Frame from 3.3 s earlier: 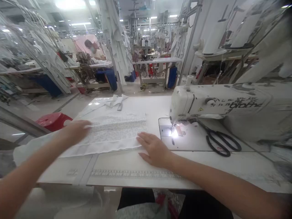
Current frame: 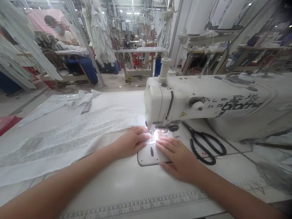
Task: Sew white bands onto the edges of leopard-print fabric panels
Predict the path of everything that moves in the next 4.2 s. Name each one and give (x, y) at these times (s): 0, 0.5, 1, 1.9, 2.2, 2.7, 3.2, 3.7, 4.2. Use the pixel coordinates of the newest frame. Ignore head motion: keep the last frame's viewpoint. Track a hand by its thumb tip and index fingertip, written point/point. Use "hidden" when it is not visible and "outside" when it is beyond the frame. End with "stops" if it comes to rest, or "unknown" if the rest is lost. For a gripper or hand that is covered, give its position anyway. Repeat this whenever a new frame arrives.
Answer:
leopard-print panel with white band: (75, 139) (63, 143) (55, 158) (25, 214) (39, 207) (46, 199) (43, 198) (51, 195) (51, 189)
black scissors: (203, 142) (198, 141) (200, 139) (168, 218) (183, 203) (172, 201) (166, 199) (176, 204) (216, 155)
left hand: (146, 143)/(153, 140) (147, 134)/(150, 138) unknown
right hand: (162, 162)/(155, 146) (201, 143)/(200, 134) (205, 148)/(206, 144) outside outside outside outside/(156, 214) outside (212, 166)/(222, 169)

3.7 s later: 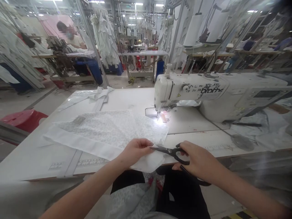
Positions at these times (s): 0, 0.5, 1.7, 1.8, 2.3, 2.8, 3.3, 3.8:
leopard-print panel with white band: (107, 134) (105, 133) (110, 137) (111, 146) (112, 172) (120, 178) (86, 202) outside
black scissors: (174, 153) (204, 131) (205, 124) stops
leopard-print fabric panel: (130, 200) (130, 200) (130, 200) (130, 200) (130, 200) (130, 210) (131, 218) outside
left hand: (155, 149)/(153, 149) (143, 147)/(148, 140) (165, 163)/(171, 161) (173, 181)/(175, 179) (154, 173)/(160, 166) (163, 217)/(160, 210) (108, 214)/(107, 195) (117, 195)/(120, 192)
right hand: (175, 163)/(185, 159) (199, 134)/(206, 136) (172, 162)/(174, 164) (179, 178)/(182, 174) (168, 177)/(172, 174) (156, 179)/(164, 193) (140, 187)/(142, 188) (171, 207)/(168, 208)

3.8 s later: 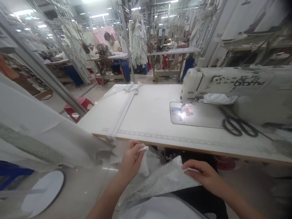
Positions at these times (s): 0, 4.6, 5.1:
leopard-print fabric panel: hidden (146, 139) (146, 179)
leopard-print fabric panel: hidden (152, 146) (148, 184)
right hand: (185, 172)/(182, 173) (181, 154)/(185, 157) (150, 180)/(152, 177)

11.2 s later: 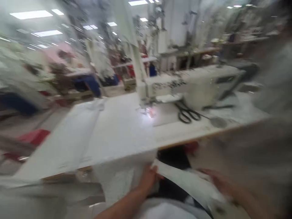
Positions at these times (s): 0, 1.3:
white fabric band: (185, 181) (189, 166)

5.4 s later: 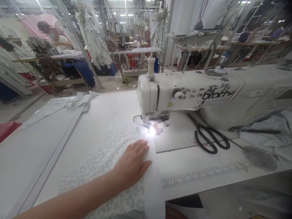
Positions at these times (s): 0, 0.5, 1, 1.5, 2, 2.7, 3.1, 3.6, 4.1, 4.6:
leopard-print fabric panel: (109, 164) (109, 159) (111, 164) (109, 163) (105, 170) (107, 160) (111, 162) (107, 167) (110, 175) (111, 175)
white fabric band: (153, 176) (154, 181) (153, 181) (152, 177) (152, 182) (151, 170) (152, 167) (154, 177) (158, 192) (159, 195)
left hand: (149, 161)/(151, 150) (148, 152)/(149, 140) (146, 165)/(147, 149) (147, 170)/(149, 150) (149, 177)/(155, 166) (148, 154)/(150, 141) (145, 134)/(145, 125) outside/(168, 218) outside outside

